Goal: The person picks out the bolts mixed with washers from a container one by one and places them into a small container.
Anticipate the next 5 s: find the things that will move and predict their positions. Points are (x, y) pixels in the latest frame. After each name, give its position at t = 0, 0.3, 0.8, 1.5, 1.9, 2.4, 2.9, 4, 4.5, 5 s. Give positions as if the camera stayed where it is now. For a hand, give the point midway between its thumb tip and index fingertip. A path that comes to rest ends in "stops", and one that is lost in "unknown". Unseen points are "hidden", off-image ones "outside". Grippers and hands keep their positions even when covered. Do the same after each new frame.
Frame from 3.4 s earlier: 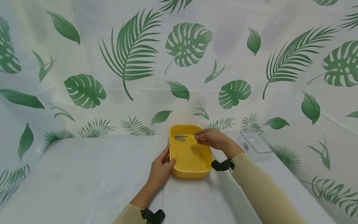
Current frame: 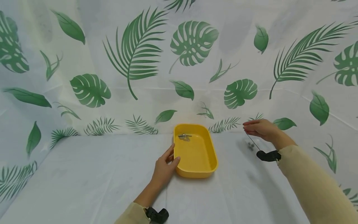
large silver bolt: (182, 136) (182, 136) (182, 136) (182, 136) (182, 136) (178, 138) (177, 140) (178, 141) (188, 136) (210, 131)
right hand: (249, 126) (236, 123) (214, 127) (198, 128) (192, 130) (187, 132) (184, 136) (183, 140) (194, 136) (216, 131)

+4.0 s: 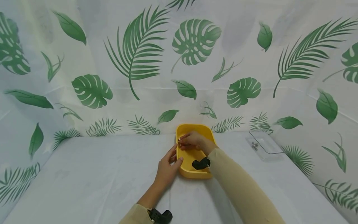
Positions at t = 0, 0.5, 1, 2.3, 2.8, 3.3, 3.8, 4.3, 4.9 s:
large silver bolt: (180, 142) (191, 136) (213, 131) (267, 141) (265, 142) (263, 142) (258, 146) stops
right hand: (186, 140) (196, 136) (219, 131) (272, 142) (270, 143) (268, 143) (269, 141) (244, 125) (204, 129)

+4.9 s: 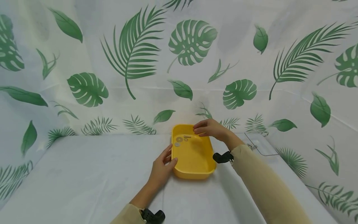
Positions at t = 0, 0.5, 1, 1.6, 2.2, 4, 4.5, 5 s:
thin dark bolt: (187, 137) (187, 137) (187, 137) (187, 136) (196, 130) (259, 146) (259, 147) (258, 148)
right hand: (200, 130) (193, 135) (193, 138) (193, 138) (202, 131) (265, 143) unknown

